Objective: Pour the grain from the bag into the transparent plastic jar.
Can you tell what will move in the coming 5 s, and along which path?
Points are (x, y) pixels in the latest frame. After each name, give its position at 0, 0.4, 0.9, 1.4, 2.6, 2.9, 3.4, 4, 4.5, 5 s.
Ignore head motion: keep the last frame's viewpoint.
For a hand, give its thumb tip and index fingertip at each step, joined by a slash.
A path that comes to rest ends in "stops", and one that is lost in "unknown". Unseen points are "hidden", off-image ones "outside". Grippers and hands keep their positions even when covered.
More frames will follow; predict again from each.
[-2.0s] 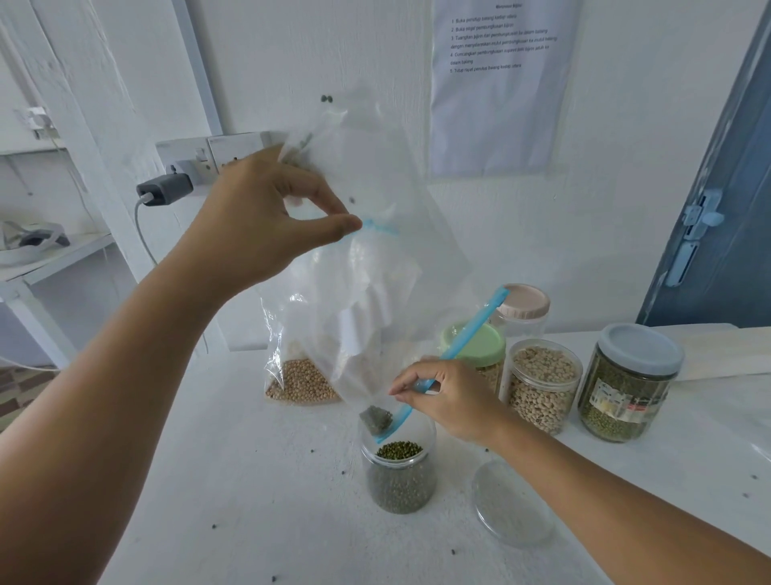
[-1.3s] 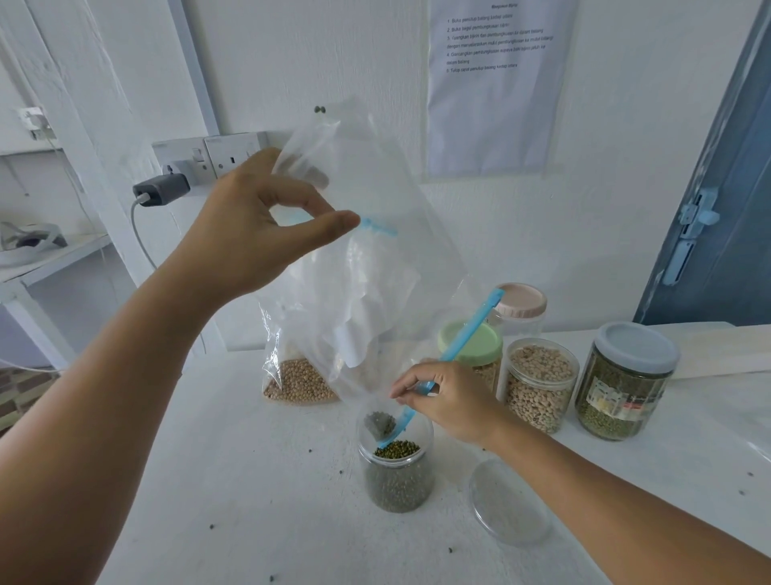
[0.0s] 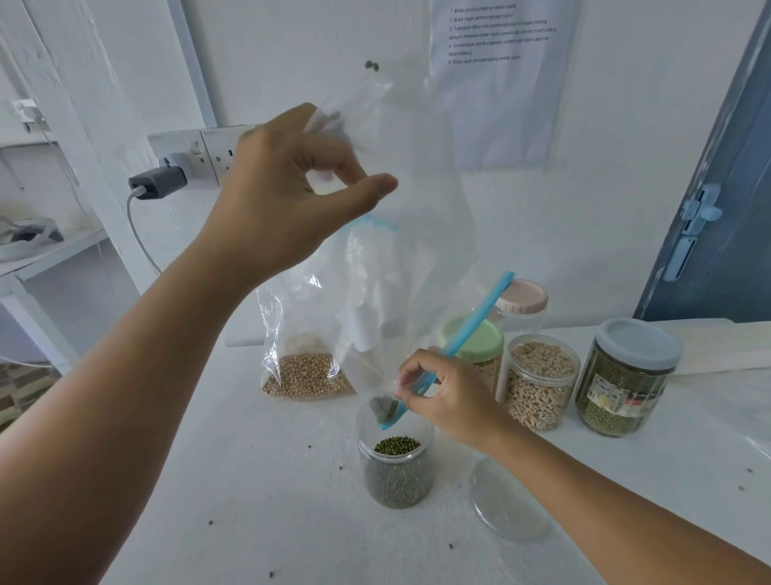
clear zip bag with blue seal and green beans: (392, 247) (392, 258) (392, 257) (395, 268) (395, 270) (395, 269) (397, 262) (406, 265) (378, 248) (413, 254)
left hand: (390, 174)/(362, 197) (401, 187)/(375, 207) (394, 190)/(370, 211) (402, 204)/(379, 224) (407, 211)/(383, 228) (407, 205)/(382, 226) (409, 199)/(385, 220) (415, 206)/(392, 227) (372, 173)/(345, 193) (416, 189)/(390, 206)
right hand: (395, 392)/(405, 385) (383, 396)/(397, 386) (387, 390)/(397, 386) (377, 399)/(400, 393) (387, 395)/(395, 386) (380, 400)/(400, 387) (392, 386)/(400, 381) (385, 393)/(402, 374) (387, 384)/(395, 369) (399, 395)/(409, 396)

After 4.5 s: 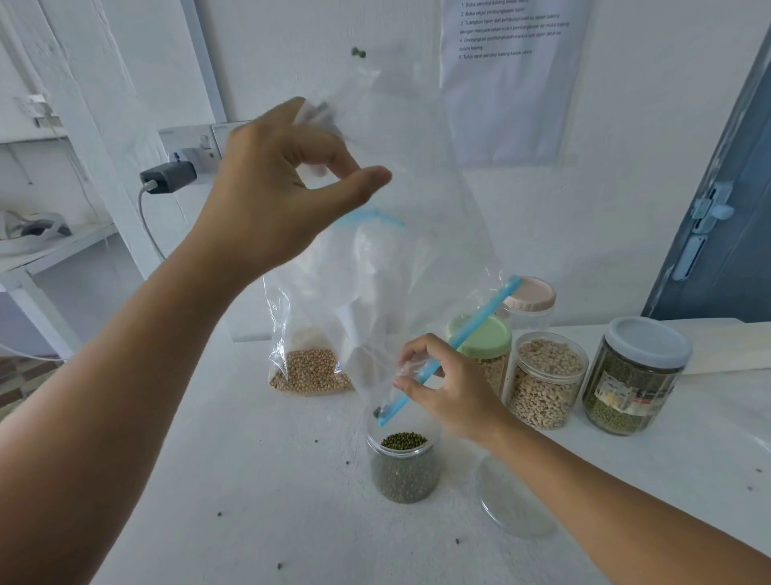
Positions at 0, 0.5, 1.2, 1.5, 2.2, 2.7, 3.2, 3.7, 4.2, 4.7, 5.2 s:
clear zip bag with blue seal and green beans: (389, 244) (424, 249) (411, 264) (414, 266) (407, 256) (404, 257) (383, 273) (371, 271) (359, 285) (361, 281) (365, 280)
left hand: (386, 167)/(359, 188) (431, 183)/(403, 201) (423, 198)/(401, 217) (425, 205)/(403, 222) (412, 193)/(391, 210) (415, 197)/(394, 215) (341, 221)/(385, 219) (341, 224)/(358, 225) (339, 179)/(342, 182) (323, 167)/(306, 113) (367, 173)/(299, 80)
right hand: (395, 379)/(403, 364) (407, 391)/(417, 391) (398, 393)/(391, 387) (395, 392)/(403, 389) (393, 394)/(393, 393) (392, 389)/(402, 375) (400, 405)/(401, 391) (405, 399)/(402, 390) (409, 398)/(405, 392) (409, 397)/(405, 391) (404, 403)/(403, 400)

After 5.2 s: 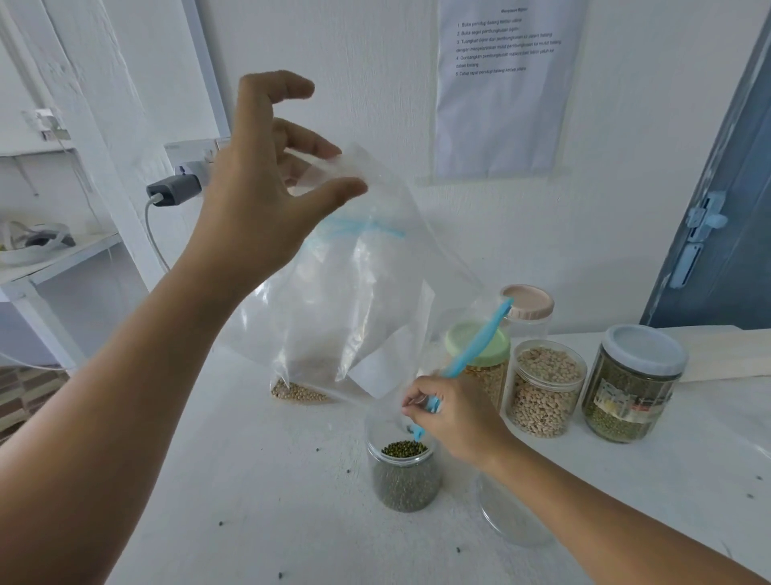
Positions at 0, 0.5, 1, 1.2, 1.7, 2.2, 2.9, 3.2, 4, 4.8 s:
clear zip bag with blue seal and green beans: (365, 289) (366, 281) (398, 250) (404, 251) (409, 252) (413, 269) (402, 284) (383, 264) (394, 247) (418, 270)
left hand: (366, 188)/(302, 101) (343, 221)/(302, 141) (357, 173)/(322, 108) (369, 173)/(338, 110) (383, 179)/(355, 109) (392, 207)/(370, 134) (378, 225)/(359, 169) (344, 197)/(314, 146) (350, 172)/(318, 121) (369, 217)/(366, 197)
right hand: (405, 411)/(403, 408) (398, 408)/(392, 395) (404, 406)/(410, 398) (405, 406)/(416, 394) (397, 403)/(402, 384) (398, 404)/(400, 402) (400, 405)/(385, 412) (417, 399)/(395, 415) (402, 407)/(388, 408) (403, 405)/(385, 407)

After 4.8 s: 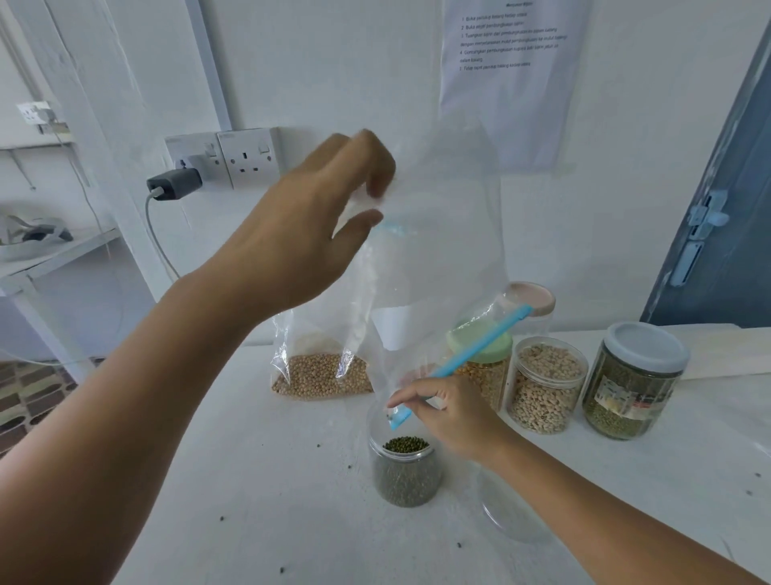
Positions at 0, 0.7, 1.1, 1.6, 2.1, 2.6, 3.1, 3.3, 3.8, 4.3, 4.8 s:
clear zip bag with blue seal and green beans: (422, 265) (366, 307) (356, 295) (352, 285) (378, 253) (383, 253) (399, 237) (409, 263) (423, 247) (419, 253) (420, 258)
left hand: (374, 212)/(372, 190) (280, 284)/(329, 308) (249, 280)/(298, 291) (247, 266)/(290, 265) (298, 202)/(349, 217) (307, 197)/(362, 211) (336, 172)/(392, 194) (355, 191)/(405, 218) (361, 182)/(412, 205) (360, 190)/(410, 215) (364, 206)/(410, 229)
right hand: (405, 401)/(387, 403) (413, 402)/(402, 412) (406, 398)/(388, 403) (406, 404)/(395, 404) (395, 410)/(388, 407) (396, 404)/(390, 406) (402, 393)/(394, 391) (418, 396)/(400, 404) (398, 409)/(410, 396) (397, 397)/(410, 382) (398, 399)/(412, 381)

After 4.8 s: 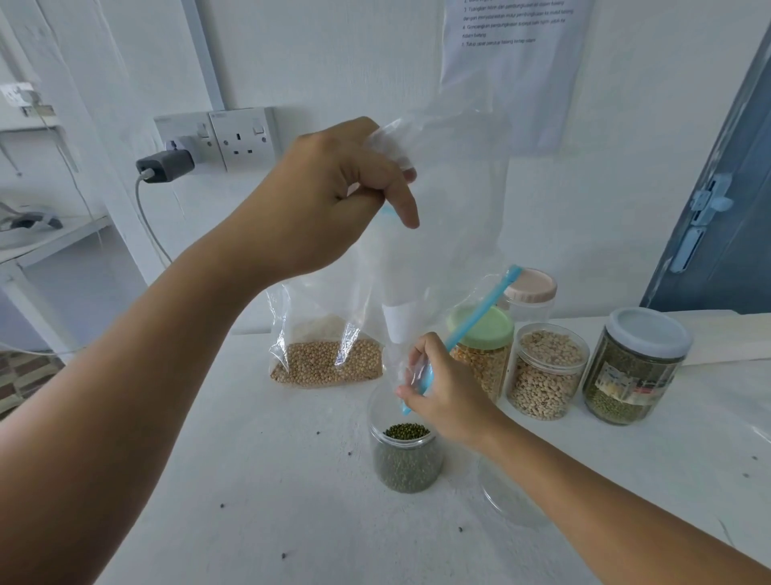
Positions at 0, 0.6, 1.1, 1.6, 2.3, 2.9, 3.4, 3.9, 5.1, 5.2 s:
clear zip bag with blue seal and green beans: (422, 241) (410, 245) (418, 224) (427, 244) (429, 246) (416, 236) (414, 251) (404, 235) (394, 223) (386, 223)
open transparent jar of green beans: (407, 443) (407, 443) (407, 443) (407, 443) (407, 443) (404, 463) (398, 428) stops
left hand: (365, 184)/(413, 209) (360, 186)/(409, 212) (345, 159)/(398, 186) (365, 184)/(413, 209) (369, 186)/(419, 210) (348, 176)/(399, 196) (356, 204)/(402, 227) (331, 191)/(378, 211) (315, 171)/(367, 189) (312, 167)/(363, 184)
right hand: (399, 385)/(412, 368) (393, 383)/(403, 373) (407, 383)/(398, 383) (412, 387)/(410, 382) (403, 387)/(407, 384) (392, 390)/(396, 366) (394, 379)/(396, 359) (385, 377)/(378, 343) (391, 379)/(387, 359) (398, 375)/(384, 369)

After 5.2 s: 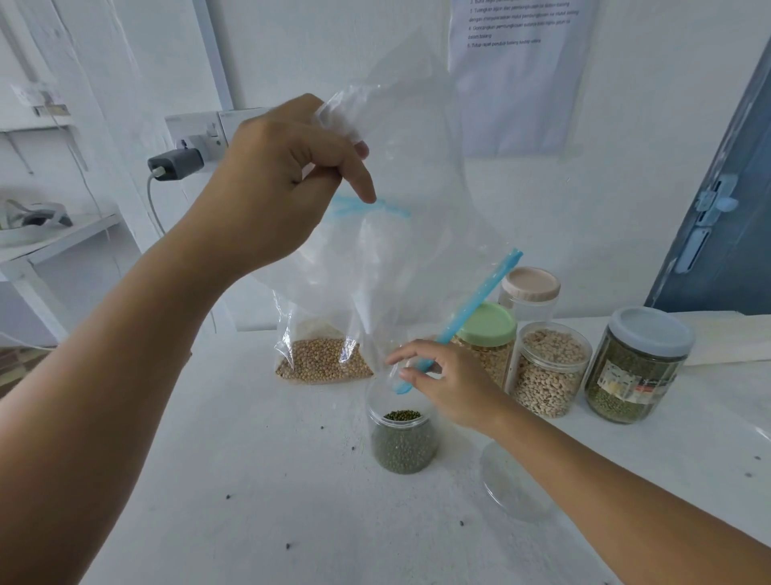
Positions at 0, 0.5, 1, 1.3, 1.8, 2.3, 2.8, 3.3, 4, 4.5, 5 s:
clear zip bag with blue seal and green beans: (392, 221) (430, 217) (424, 224) (415, 230) (399, 211) (387, 227) (379, 257) (368, 215) (345, 248) (319, 292) (386, 335)
left hand: (321, 165)/(370, 182) (356, 157)/(404, 181) (358, 160)/(406, 186) (350, 164)/(395, 188) (327, 155)/(375, 174) (326, 169)/(373, 188) (320, 209)/(360, 223) (296, 159)/(342, 166) (266, 202)/(303, 202) (219, 284)/(239, 278) (331, 321)/(341, 300)
right hand: (401, 371)/(388, 365) (389, 376)/(386, 358) (401, 369)/(392, 361) (399, 374)/(392, 366) (407, 353)/(395, 347) (402, 360)/(391, 354) (410, 368)/(400, 368) (415, 349)/(396, 350) (429, 337)/(408, 336) (458, 292)/(427, 290) (499, 290)/(477, 298)

